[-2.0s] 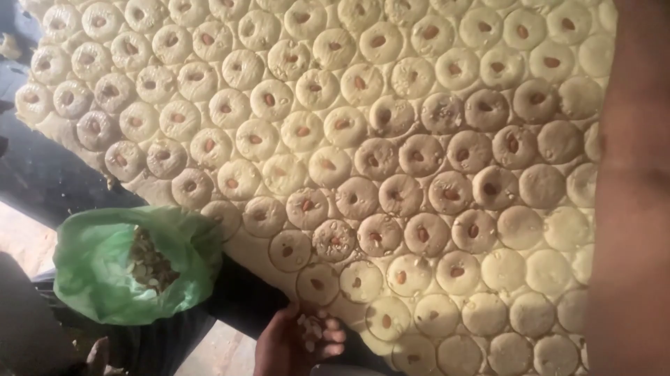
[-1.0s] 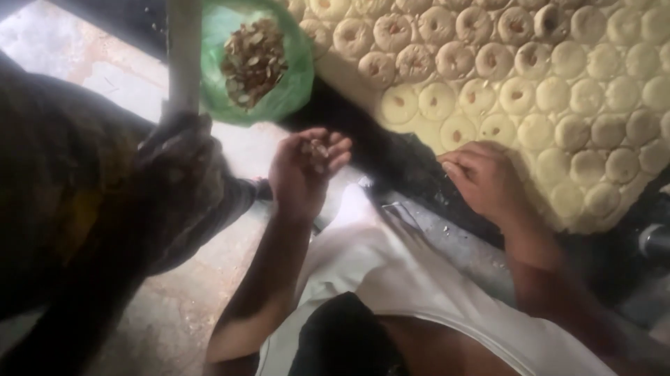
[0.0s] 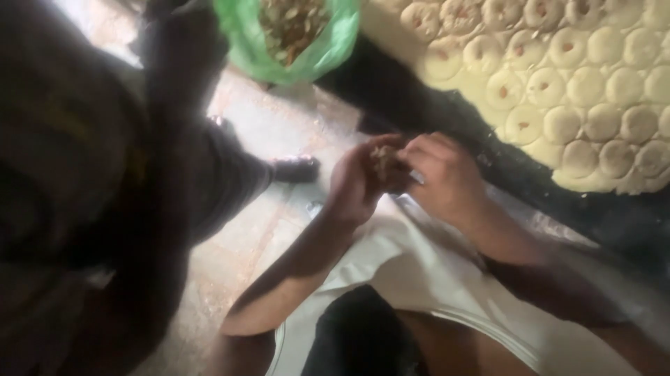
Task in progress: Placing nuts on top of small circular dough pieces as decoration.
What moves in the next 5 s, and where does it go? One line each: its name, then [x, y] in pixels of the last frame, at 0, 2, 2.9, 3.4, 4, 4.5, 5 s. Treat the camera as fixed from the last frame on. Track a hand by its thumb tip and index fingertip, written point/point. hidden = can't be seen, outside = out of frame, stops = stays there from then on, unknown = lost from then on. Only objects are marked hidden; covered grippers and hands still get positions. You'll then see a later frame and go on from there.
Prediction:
handful of almond slices: [383, 160] [404, 111] [376, 91] [383, 84] [433, 103] [425, 112] [438, 125]
almond slice: hidden hidden hidden [471, 107] [539, 135] [555, 132] [555, 132]
left hand: [371, 142]/[396, 140] [383, 97]/[410, 99] [365, 64]/[393, 71] [377, 54]/[402, 65] [427, 72]/[453, 86] [416, 83]/[445, 97] [434, 98]/[460, 110]
right hand: [397, 176]/[398, 158] outside [371, 126]/[372, 108] [465, 124]/[470, 114] [532, 139]/[555, 126] [441, 131]/[440, 114] [442, 146]/[451, 135]

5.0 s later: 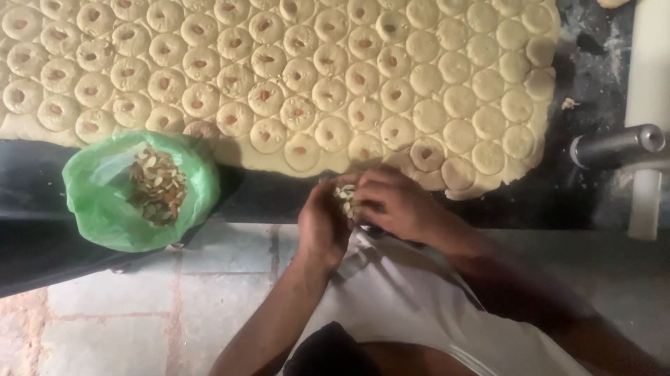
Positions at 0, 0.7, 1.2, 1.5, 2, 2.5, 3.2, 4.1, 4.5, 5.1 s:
handful of almond slices: [345, 198] [369, 190] [344, 209] [339, 213] [349, 191] [348, 179] hidden [347, 195] [347, 193] [345, 201]
almond slice: hidden hidden hidden hidden [444, 81] [438, 63] hidden [445, 68] stops
almond slice: hidden hidden hidden hidden hidden hidden hidden [465, 42] [442, 48] [432, 30]
left hand: [329, 181]/[353, 178] [350, 173]/[374, 171] [324, 185]/[354, 187] [320, 188]/[353, 192] [335, 171]/[360, 171] [331, 161]/[355, 159] [315, 168]/[348, 166] [325, 180]/[353, 176] [327, 180]/[352, 174] [314, 183]/[351, 176]
right hand: [358, 215]/[359, 203] [443, 110]/[450, 101] [356, 216]/[346, 207] [351, 220]/[346, 211] [450, 85]/[458, 86] [465, 71]/[450, 71] [345, 204]/[329, 190] [468, 43]/[477, 41] [453, 51]/[460, 35] [355, 200]/[347, 189]

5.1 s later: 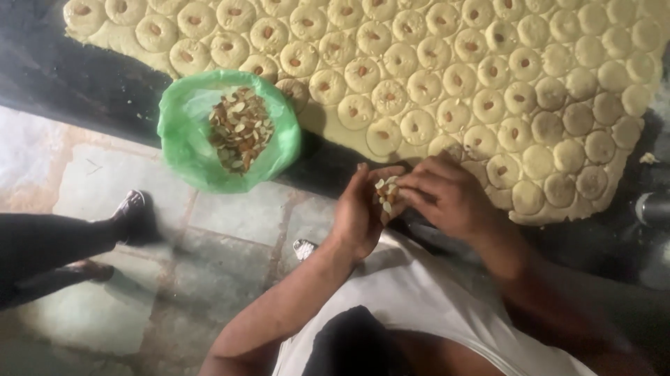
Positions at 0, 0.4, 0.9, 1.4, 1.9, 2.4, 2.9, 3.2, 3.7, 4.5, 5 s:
handful of almond slices: [386, 193] [388, 198] [409, 177] [411, 170] [408, 173] [399, 194] [414, 174] [402, 164] [391, 177] [390, 198] [406, 170]
left hand: [361, 166]/[400, 170] [369, 168]/[405, 174] [391, 155]/[424, 160] [389, 149]/[421, 150] [385, 150]/[418, 150] [383, 169]/[412, 172] [399, 153]/[423, 156] [386, 148]/[409, 144] [362, 156]/[401, 147] [376, 171]/[407, 177] [388, 150]/[418, 151]
right hand: [404, 195]/[400, 182] [398, 199]/[400, 185] [449, 153]/[448, 152] [569, 29]/[573, 22] [507, 78]/[508, 81] [417, 187]/[415, 179] [568, 6]/[571, 4] outside [439, 156]/[432, 147] [410, 194]/[407, 186] outside

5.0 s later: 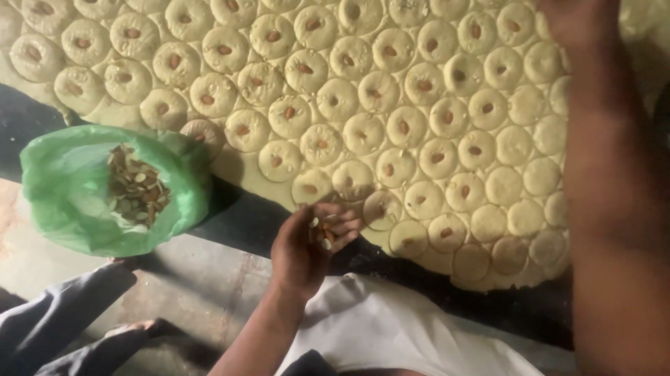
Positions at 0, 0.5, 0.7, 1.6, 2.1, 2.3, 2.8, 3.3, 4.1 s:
handful of almond slices: [322, 231] [323, 221] [328, 232] [314, 254] [325, 234] [320, 229] [319, 228] [318, 235] hidden
left hand: [305, 206]/[337, 209] [301, 195]/[336, 193] [299, 200]/[342, 200] [294, 223]/[333, 228] [302, 208]/[339, 208] [296, 205]/[332, 202] [297, 202]/[339, 197] [292, 213]/[330, 211] [292, 216]/[334, 216]
right hand: [526, 17]/[530, 16] [527, 37]/[536, 30] [398, 154]/[405, 147] [338, 247]/[340, 240] unknown

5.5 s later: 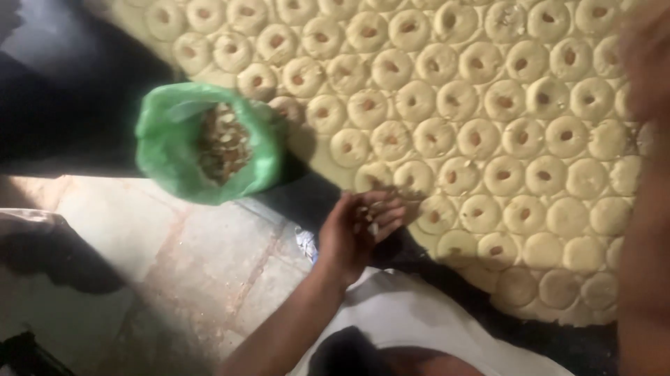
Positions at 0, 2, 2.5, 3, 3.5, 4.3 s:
handful of almond slices: [367, 219] [380, 215] [365, 231] [364, 240] [353, 237] [336, 232]
left hand: [347, 194]/[382, 197] [352, 196]/[392, 193] [337, 200]/[389, 205] [340, 205]/[392, 214] [335, 207]/[385, 215] [299, 211]/[346, 210]

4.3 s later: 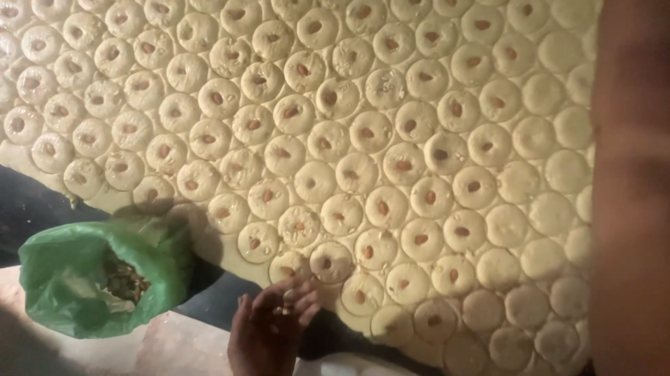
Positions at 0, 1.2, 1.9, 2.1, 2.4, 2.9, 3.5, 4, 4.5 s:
handful of almond slices: [284, 308] [293, 319] [290, 320] [283, 317] [287, 317] [292, 335] [287, 327] [290, 320] [271, 335]
left hand: [242, 296]/[292, 281] [250, 288]/[315, 276] [255, 290]/[303, 302] [251, 290]/[303, 294] [254, 291]/[307, 287] [258, 302]/[314, 300] [254, 312]/[300, 307] [258, 311]/[298, 295] [226, 313]/[284, 305]
right hand: [394, 178]/[398, 171] [355, 297]/[347, 285] [307, 318]/[306, 312] [384, 260]/[388, 260] [402, 245]/[409, 243] [309, 344]/[298, 332] [315, 276]/[317, 267] [318, 251]/[317, 244] [283, 363]/[268, 354]

